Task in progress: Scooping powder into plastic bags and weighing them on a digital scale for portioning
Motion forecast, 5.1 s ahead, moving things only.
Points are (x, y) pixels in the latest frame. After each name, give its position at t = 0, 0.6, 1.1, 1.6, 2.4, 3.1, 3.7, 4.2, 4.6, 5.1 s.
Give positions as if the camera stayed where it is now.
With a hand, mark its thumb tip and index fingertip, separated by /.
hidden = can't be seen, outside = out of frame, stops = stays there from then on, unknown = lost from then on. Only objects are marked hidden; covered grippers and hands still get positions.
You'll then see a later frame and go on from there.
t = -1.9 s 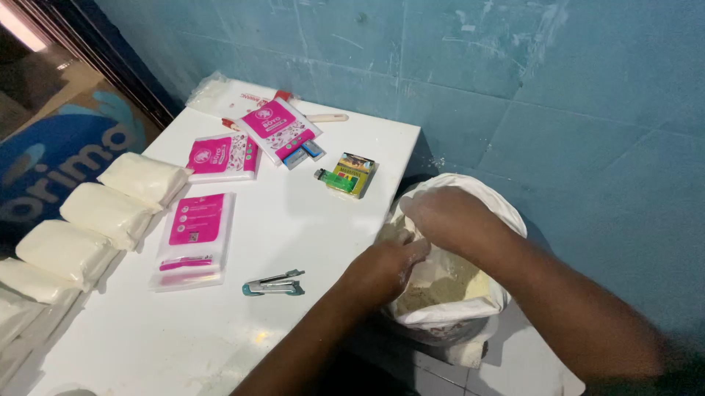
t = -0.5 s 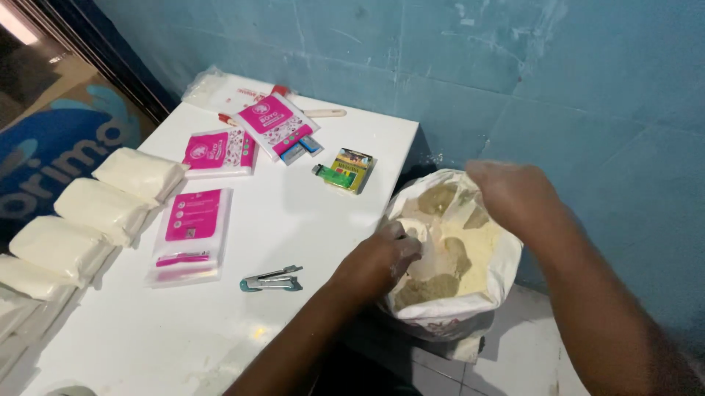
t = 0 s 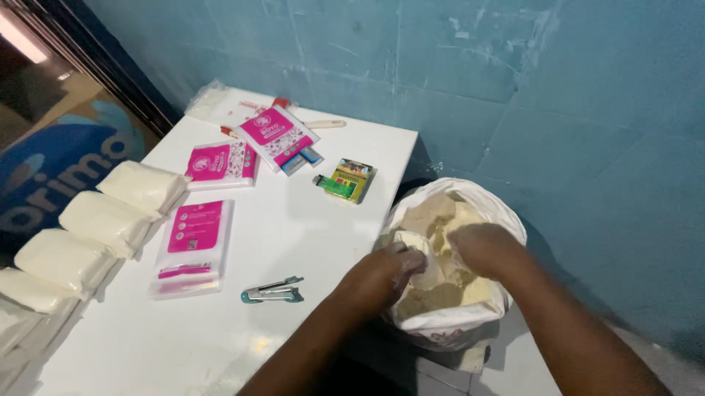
clear plastic bag of powder: (418, 257) (431, 262) (435, 252) (429, 250) (438, 246) (458, 256) (448, 246) (439, 251) (420, 233) (137, 391)
left hand: (416, 266)/(424, 267) (444, 273)/(437, 271) (420, 264)/(424, 262) (414, 255)/(424, 255) (409, 248)/(409, 250) (410, 261)/(406, 263) (407, 267)/(406, 265) (399, 275)/(397, 272) (370, 290)/(362, 241) outside/(185, 330)
right hand: (451, 240)/(455, 242) (453, 254)/(456, 263) (469, 234)/(462, 231) (448, 216)/(421, 195) (468, 233)/(451, 220) (475, 212)/(467, 212) (472, 202)/(474, 202) (453, 214)/(449, 202) (453, 187)/(435, 159) outside

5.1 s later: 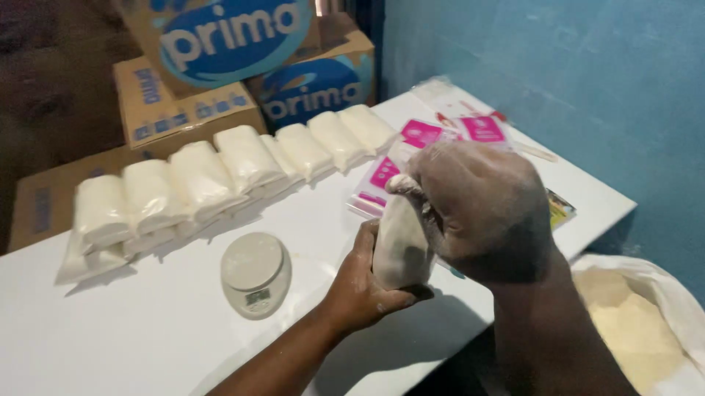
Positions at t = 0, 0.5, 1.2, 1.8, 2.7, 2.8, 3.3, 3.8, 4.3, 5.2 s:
clear plastic bag of powder: (402, 236) (300, 256) (301, 258) (295, 268) (293, 265) (294, 262) (292, 264) (294, 256) stops
left hand: (428, 295)/(395, 230) (341, 293)/(311, 235) (330, 303)/(307, 249) (332, 296)/(303, 249) stops
right hand: (393, 180)/(417, 192) (288, 250)/(306, 243) (283, 255)/(307, 224) (273, 254)/(295, 241) (255, 250)/(293, 239) (252, 239)/(287, 232) (242, 245)/(290, 235) (239, 220)/(296, 222) (243, 231)/(290, 226) (240, 224)/(288, 221)

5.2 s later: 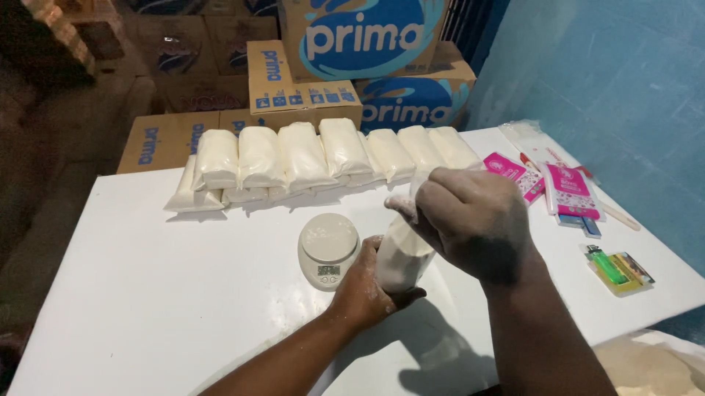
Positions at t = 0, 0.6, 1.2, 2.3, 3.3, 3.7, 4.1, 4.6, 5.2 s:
left hand: (421, 293)/(391, 245) (426, 300)/(391, 238) (324, 305)/(334, 284) (297, 319)/(324, 289) (295, 328)/(332, 278) (296, 321)/(330, 279) (296, 320)/(333, 278) (293, 321)/(330, 284) (291, 308)/(319, 299)
right hand: (389, 205)/(431, 214) (417, 250)/(429, 218) (505, 218)/(510, 209) (477, 229)/(479, 210) (469, 222)/(479, 214) (468, 224)/(478, 212) (471, 233)/(473, 208) (463, 227)/(469, 208) (461, 230)/(466, 209)

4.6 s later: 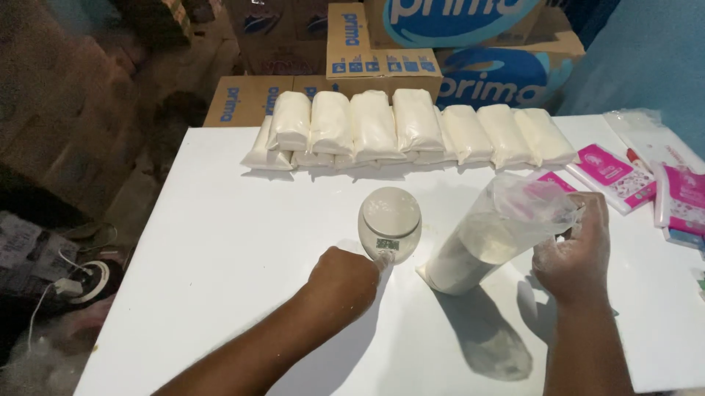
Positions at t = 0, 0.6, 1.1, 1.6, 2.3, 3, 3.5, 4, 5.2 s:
small round digital scale: (390, 223) (390, 223) (390, 223) (392, 224) (390, 202) (398, 195) (390, 186) (381, 226) (382, 228)
left hand: (344, 288)/(383, 259) (343, 275)/(370, 272) (342, 271)/(388, 258) (371, 194)/(361, 209) (393, 197)/(381, 181) (390, 205)/(384, 186) (387, 204)/(377, 183) (377, 211)/(359, 202) (385, 260)/(355, 204)
right hand: (542, 222)/(555, 202) (540, 225)/(551, 202) (539, 225)/(542, 200) (502, 196)/(512, 166) (469, 198)/(476, 170) (476, 203)/(480, 179) (473, 202)/(475, 180) (467, 205)/(466, 185) (472, 215)/(469, 199)

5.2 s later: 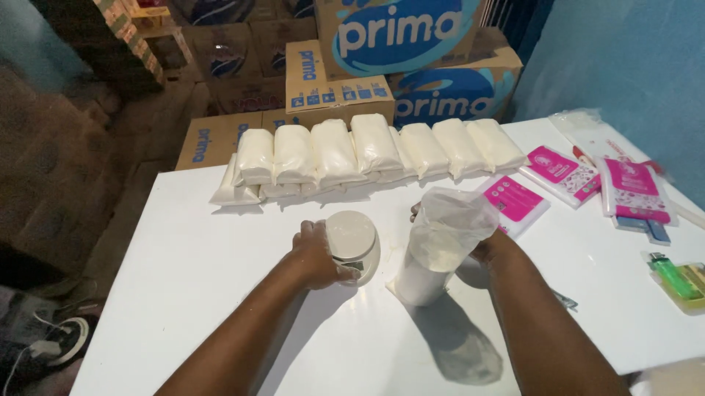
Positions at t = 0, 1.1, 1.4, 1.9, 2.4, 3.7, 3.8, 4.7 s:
right hand: (428, 224)/(425, 209) (440, 220)/(435, 209) (434, 218)/(428, 207) (437, 216)/(433, 206) (439, 214)/(434, 205) (451, 205)/(446, 197) (452, 202)/(448, 195) (459, 195)/(454, 189)

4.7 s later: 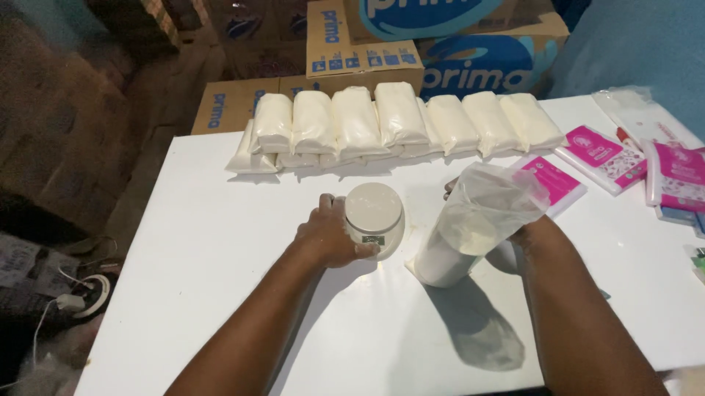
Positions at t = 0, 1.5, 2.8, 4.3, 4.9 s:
small round digital scale: (374, 219) (372, 217) (348, 183) (339, 182) (335, 185)
left hand: (375, 250)/(344, 204) (356, 200)/(340, 204) (330, 202)/(335, 178) (310, 168)/(308, 164) (269, 177)/(303, 144)
right hand: (492, 175)/(487, 168) (371, 253)/(377, 222) (353, 249)/(372, 217) (362, 226)/(355, 205) (351, 235)/(354, 211)

